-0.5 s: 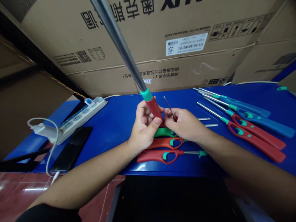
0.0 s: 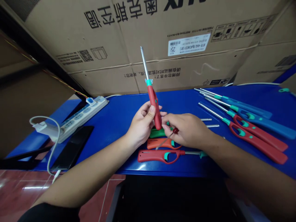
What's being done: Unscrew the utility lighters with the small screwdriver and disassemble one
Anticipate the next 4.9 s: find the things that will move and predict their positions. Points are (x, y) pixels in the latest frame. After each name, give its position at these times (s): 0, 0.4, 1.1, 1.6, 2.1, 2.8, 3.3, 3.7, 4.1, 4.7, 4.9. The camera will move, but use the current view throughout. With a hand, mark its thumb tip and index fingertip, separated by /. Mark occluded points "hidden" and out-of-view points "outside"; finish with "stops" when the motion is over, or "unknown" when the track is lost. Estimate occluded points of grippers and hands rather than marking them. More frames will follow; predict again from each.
red utility lighter: (152, 96) (145, 94) (138, 88) (99, 85) (158, 107) (165, 115) (165, 110) (161, 113) stops
red utility lighter: (240, 132) (240, 132) (240, 132) (240, 132) (240, 132) (242, 132) (200, 101) (132, 96) (135, 104) (139, 101) (139, 100)
small screwdriver: (173, 133) (167, 120) (175, 119) (143, 109) (211, 90) (258, 145) (222, 108) (174, 106) (178, 112) (162, 125) (162, 127)
left hand: (158, 105)/(158, 103) (158, 109)/(151, 101) (145, 97)/(144, 95) (98, 85)/(106, 88) (155, 112)/(155, 109) (168, 160)/(178, 124) (179, 132)/(181, 108) (122, 89)/(142, 90) (140, 94)/(148, 101) (136, 99)/(149, 97) (137, 99)/(151, 96)
right hand: (167, 127)/(167, 128) (164, 120)/(168, 126) (165, 120)/(163, 120) (143, 114)/(142, 113) (202, 94)/(205, 94) (244, 140)/(252, 134) (201, 115)/(206, 110) (172, 110)/(173, 106) (174, 109)/(175, 114) (164, 126)/(164, 130) (164, 127)/(165, 130)

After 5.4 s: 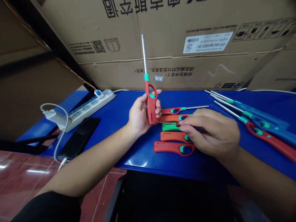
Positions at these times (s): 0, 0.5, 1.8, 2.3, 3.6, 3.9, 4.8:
red utility lighter: (150, 96) (148, 91) (131, 87) (143, 88) (141, 90) stops
small screwdriver: (179, 124) (178, 125) (174, 118) (177, 113) (176, 117) (176, 116) (177, 119)
left hand: (146, 93)/(161, 91) (142, 89)/(157, 87) (133, 99)/(141, 83) (143, 95)/(149, 86) (140, 91)/(148, 86) stops
right hand: (182, 125)/(180, 130) (181, 130)/(181, 131) (177, 118)/(174, 106) (181, 113)/(177, 109) (178, 120)/(175, 100) (179, 117)/(175, 102) (181, 117)/(175, 107)

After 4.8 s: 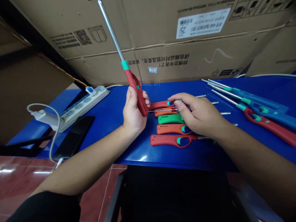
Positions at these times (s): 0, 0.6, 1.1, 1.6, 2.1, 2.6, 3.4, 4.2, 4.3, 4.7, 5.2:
red utility lighter: (132, 82) (133, 81) (133, 81) (134, 81) (135, 82) (141, 82) (140, 85) (130, 84) (130, 83) (135, 86) (143, 86)
small screwdriver: (172, 110) (174, 110) (172, 107) (173, 107) (174, 110) (185, 102) (173, 124) stops
left hand: (130, 84)/(140, 78) (131, 85)/(140, 78) (132, 85)/(140, 78) (132, 85)/(143, 79) (132, 84)/(144, 79) (140, 86)/(149, 80) (138, 87)/(148, 83) (128, 86)/(139, 77) (128, 86)/(140, 78) (131, 89)/(145, 84) (138, 88)/(152, 83)
right hand: (175, 107)/(169, 98) (177, 103)/(170, 99) (175, 109)/(169, 95) (179, 107)/(171, 93) (178, 107)/(170, 102) (171, 109)/(175, 110) (161, 119)/(158, 119) (158, 118)/(155, 116) (158, 118)/(154, 116) (157, 120)/(156, 119) (159, 123)/(158, 124)

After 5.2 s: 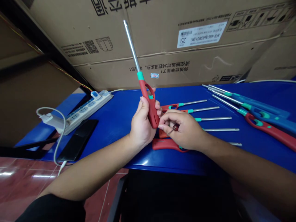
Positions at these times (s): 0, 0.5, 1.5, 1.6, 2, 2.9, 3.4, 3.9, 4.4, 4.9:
red utility lighter: (146, 92) (140, 89) (131, 86) (130, 86) (131, 84) (136, 83) (144, 86) (144, 86) (145, 86) (152, 89)
small screwdriver: (174, 128) (175, 110) (174, 114) (173, 114) (174, 113) (179, 110) (181, 113) (180, 114) (179, 115) (181, 121)
left hand: (142, 94)/(155, 89) (135, 90)/(150, 85) (125, 86)/(139, 81) (125, 87)/(139, 81) (130, 89)/(137, 80) (155, 109)/(149, 89) (159, 115)/(153, 90) (157, 115)/(153, 91) (151, 95)/(153, 94) (159, 99)/(161, 98)
right hand: (161, 127)/(160, 128) (173, 118)/(172, 110) (177, 117)/(171, 114) (175, 119)/(169, 113) (179, 115)/(173, 98) (182, 113)/(178, 92) (184, 110)/(178, 99) (186, 114)/(176, 105) (184, 117)/(183, 116) (164, 122)/(162, 122)

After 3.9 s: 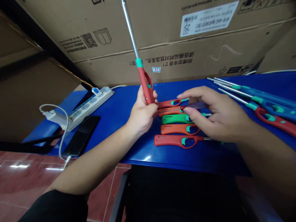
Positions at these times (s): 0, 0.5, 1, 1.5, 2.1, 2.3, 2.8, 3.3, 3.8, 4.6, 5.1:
red utility lighter: (144, 80) (145, 79) (153, 83) (151, 84) (162, 91) (156, 87) (154, 81) (157, 83) (165, 89) (102, 70) (153, 88)
small screwdriver: (183, 109) (183, 110) (185, 116) (177, 123) (179, 139) (183, 121) (176, 121) (182, 113) (176, 132) (149, 96) (201, 84)
left hand: (159, 109)/(154, 85) (151, 88)/(154, 88) (160, 92)/(163, 92) (159, 93)/(161, 93) (165, 96)/(168, 99) (159, 92)/(162, 97) (162, 97)/(165, 87) (164, 102)/(165, 82) (166, 96)/(169, 101) (104, 68)/(111, 73) (150, 93)/(150, 94)
right hand: (189, 108)/(179, 99) (187, 112)/(186, 111) (167, 118)/(164, 117) (169, 119)/(166, 122) (174, 125)/(172, 130) (168, 116)/(172, 120) (165, 120)/(167, 125) (168, 123)/(168, 124) (169, 126)/(168, 129) (150, 103)/(149, 104) (191, 91)/(192, 93)

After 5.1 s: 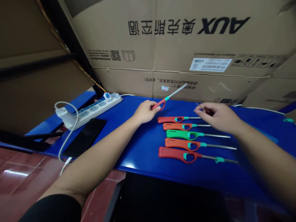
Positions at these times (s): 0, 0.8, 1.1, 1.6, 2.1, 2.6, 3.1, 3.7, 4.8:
red utility lighter: (160, 103) (185, 124) stops
red utility lighter: (255, 144) (255, 144) (259, 146) (257, 147) (263, 136) (171, 98) (165, 97) (162, 96) (158, 96)
small screwdriver: (204, 110) (280, 146) (277, 146) (276, 161) (286, 151) (185, 120) (199, 115) (189, 126) (189, 126)
left hand: (160, 107)/(159, 108) (185, 122)/(187, 117) (248, 185)/(258, 181) unknown
right hand: (196, 114)/(195, 115) (260, 143)/(267, 142) (256, 144)/(266, 145) (260, 156)/(269, 162) (260, 146)/(260, 153) (181, 120)/(182, 114) (195, 117)/(197, 113) (188, 128)/(186, 128) (193, 118)/(184, 115)

